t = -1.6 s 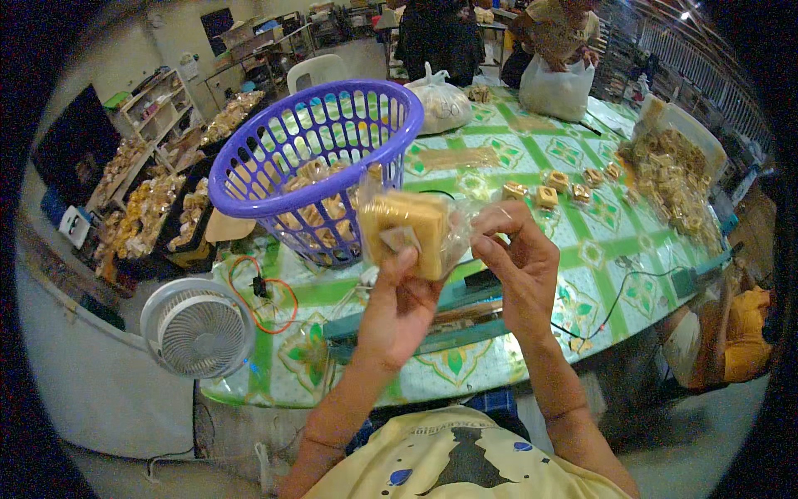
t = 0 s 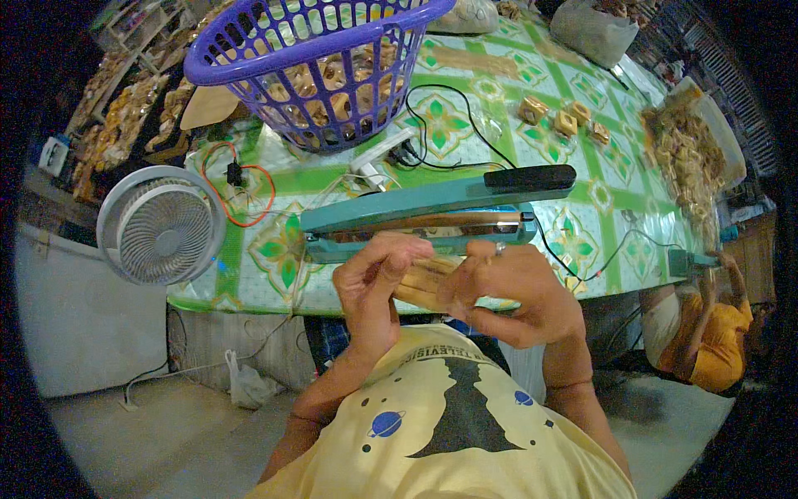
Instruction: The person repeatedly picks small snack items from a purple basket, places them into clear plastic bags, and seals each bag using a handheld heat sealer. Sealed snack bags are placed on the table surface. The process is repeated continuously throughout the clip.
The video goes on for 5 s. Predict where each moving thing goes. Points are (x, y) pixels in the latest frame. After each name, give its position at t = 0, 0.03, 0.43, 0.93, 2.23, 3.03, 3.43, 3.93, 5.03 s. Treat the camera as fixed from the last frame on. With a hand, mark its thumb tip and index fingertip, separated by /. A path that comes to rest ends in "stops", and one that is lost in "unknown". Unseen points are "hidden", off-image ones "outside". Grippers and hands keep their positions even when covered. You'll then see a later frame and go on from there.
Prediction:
teal heat sealer: (430, 215) (430, 215) (430, 215) (430, 215) (421, 226) (420, 227) (421, 226) (427, 211) (427, 211)
bagged square biscuits: (426, 282) (426, 283) (416, 277) (449, 296) (392, 259) (391, 259) (391, 258) (402, 262) (530, 134)
left hand: (399, 250)/(415, 243) (398, 256)/(414, 249) (377, 268)/(401, 256) (441, 325)/(445, 289) (375, 258)/(381, 262) (373, 259)/(381, 263) (372, 254)/(380, 260) (387, 261)/(393, 260) (321, 17)/(324, 10)
right hand: (449, 318)/(458, 296) (448, 324)/(456, 301) (440, 280)/(471, 274) (475, 257)/(477, 248) (482, 186)/(493, 184) (483, 186)/(493, 187) (486, 181)/(497, 183) (502, 144)/(503, 136) (552, 113)/(555, 112)

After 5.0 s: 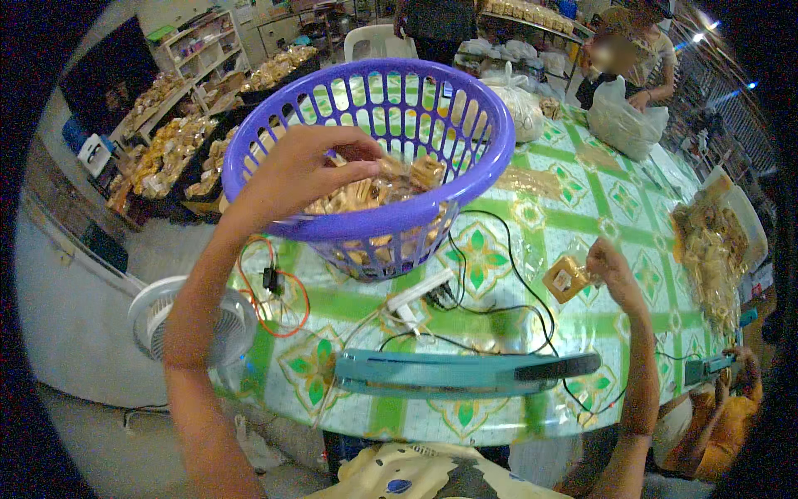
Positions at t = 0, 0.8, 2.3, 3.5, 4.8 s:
bagged square biscuits: (566, 279) (596, 217) stops
bagged square biscuits: hidden hidden (447, 497) (420, 403) (419, 404)
left hand: (372, 171)/(375, 156) (369, 172)/(354, 169) outside/(449, 432) (404, 403)/(414, 403) (402, 403)/(414, 402)
right hand: (591, 263)/(593, 262) (598, 286)/(597, 288) (460, 495)/(482, 494) (524, 338)/(534, 341) (521, 340)/(529, 343)

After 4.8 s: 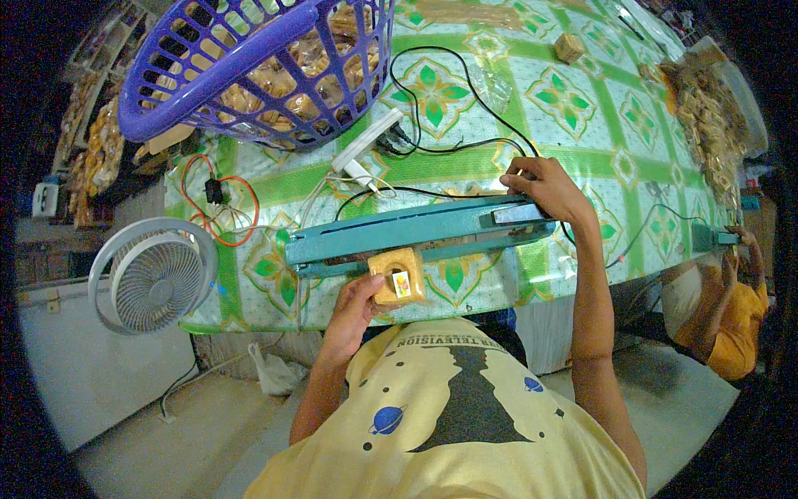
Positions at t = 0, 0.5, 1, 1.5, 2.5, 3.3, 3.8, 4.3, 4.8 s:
bagged square biscuits: (397, 276) (404, 264) (422, 311) (553, 116) (550, 46) stops
bagged square biscuits: hidden hidden hidden hidden outside (342, 451) (330, 412) (432, 329) (425, 298)
left hand: (376, 278)/(391, 274) (385, 270)/(399, 268) (409, 331)/(415, 291) (231, 171)/(213, 95) outside (316, 453)/outside (296, 404)/(262, 402) (428, 358)/(429, 313) (417, 295)/(424, 292)
right hand: (502, 178)/(514, 182) (534, 142)/(542, 143) (440, 292)/(434, 277) (603, 93)/(615, 86) (598, 55)/(602, 49) (411, 453)/(459, 424) (371, 388)/(361, 379) (484, 221)/(480, 219) (514, 147)/(526, 146)

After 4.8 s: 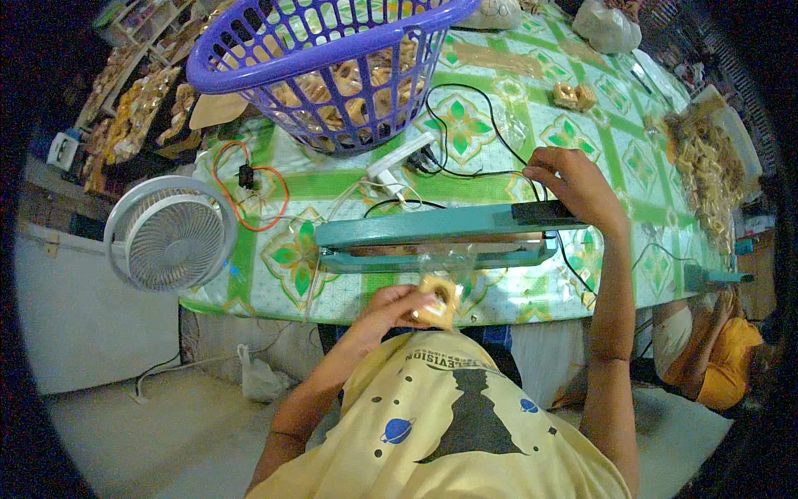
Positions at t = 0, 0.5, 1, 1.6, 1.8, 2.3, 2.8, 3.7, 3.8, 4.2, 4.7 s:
bagged square biscuits: (435, 302) (410, 273) (406, 277) (404, 282) (404, 282) (405, 279) (413, 276) (451, 286) (451, 286) (468, 292) (592, 168)
left hand: (429, 296)/(434, 298) (399, 268)/(406, 272) (394, 273)/(401, 275) (392, 279)/(400, 279) (391, 279)/(400, 279) (391, 278)/(399, 277) (402, 274)/(408, 274) (399, 294)/(400, 292) (369, 312)/(373, 310) (413, 322)/(416, 304) (330, 32)/(334, 28)
right hand: (528, 171)/(538, 172) (526, 170)/(536, 172) (515, 197)/(526, 209) (518, 199)/(524, 204) (518, 200)/(524, 205) (520, 197)/(527, 202) (545, 159)/(548, 153) (585, 287)/(567, 295) (577, 309)/(566, 313) (462, 324)/(470, 285) (610, 213)/(617, 200)

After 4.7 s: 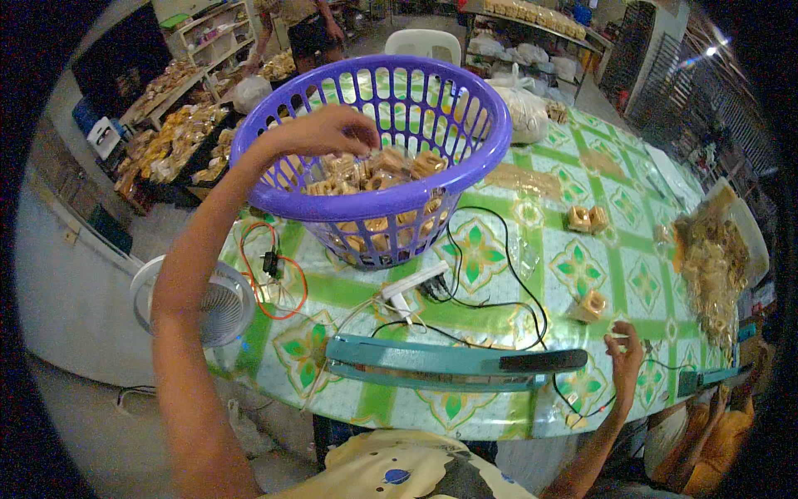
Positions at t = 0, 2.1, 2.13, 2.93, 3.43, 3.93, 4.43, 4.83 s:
purple plastic basket: (372, 158) (374, 128) (373, 128) (342, 110) (331, 109) (352, 80) (378, 83) (401, 160)
bagged square biscuits: (590, 306) hidden hidden hidden hidden (591, 240) stops
pile of bagged biscuits: (374, 190) (396, 154) (395, 152) (362, 209) (373, 239) stops
left hand: (367, 157)/(371, 148) (306, 209)/(325, 213) (305, 208)/(327, 212) (297, 210)/(327, 204) (276, 180)/(304, 172) (311, 156)/(332, 164) (349, 185)/(347, 182) (420, 176)/(415, 170)
right hand: (605, 341)/(613, 328) (455, 79)/(477, 75) (452, 79)/(475, 74) (420, 159)/(452, 149) (432, 161)/(468, 141) (508, 20)/(517, 11) (462, 58)/(472, 62) (447, 120)/(458, 133)

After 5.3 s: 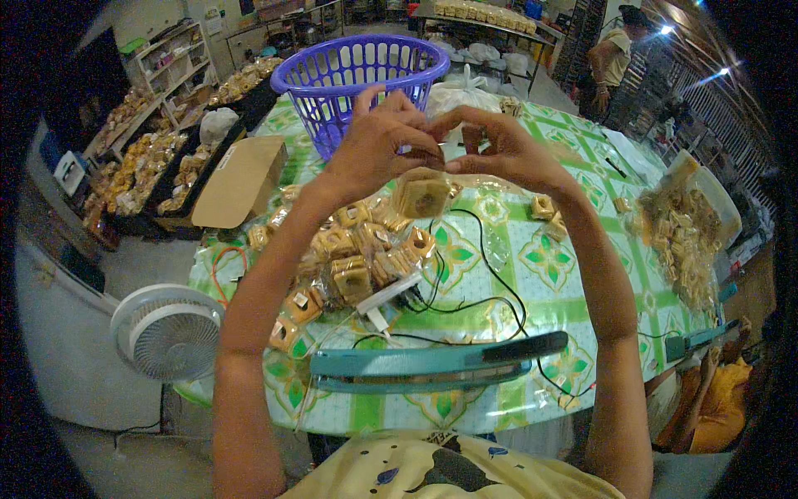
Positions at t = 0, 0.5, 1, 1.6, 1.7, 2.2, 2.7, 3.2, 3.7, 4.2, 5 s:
bagged square biscuits: (421, 195) (418, 476) (435, 472) (422, 417) (412, 399) (395, 397) (396, 399) (400, 397) (399, 396) (399, 432) (524, 237)
left hand: (426, 168)/(431, 159) (409, 476)/(397, 457) (401, 495)/(397, 473) (419, 422)/(422, 415) (403, 403)/(410, 400) (385, 394)/(390, 401) (386, 397)/(394, 399) (390, 394)/(398, 398) (392, 395)/(397, 400) (397, 442)/(397, 409) (300, 331)/(264, 299)
right hand: (449, 172)/(434, 139) (463, 481)/(493, 444) (455, 479)/(478, 479) (501, 300)/(511, 291) (496, 301)/(506, 294) (485, 324)/(496, 322) (487, 322)/(502, 322) (491, 317)/(506, 319) (501, 303)/(509, 296) (402, 409)/(405, 398) (525, 227)/(524, 226)

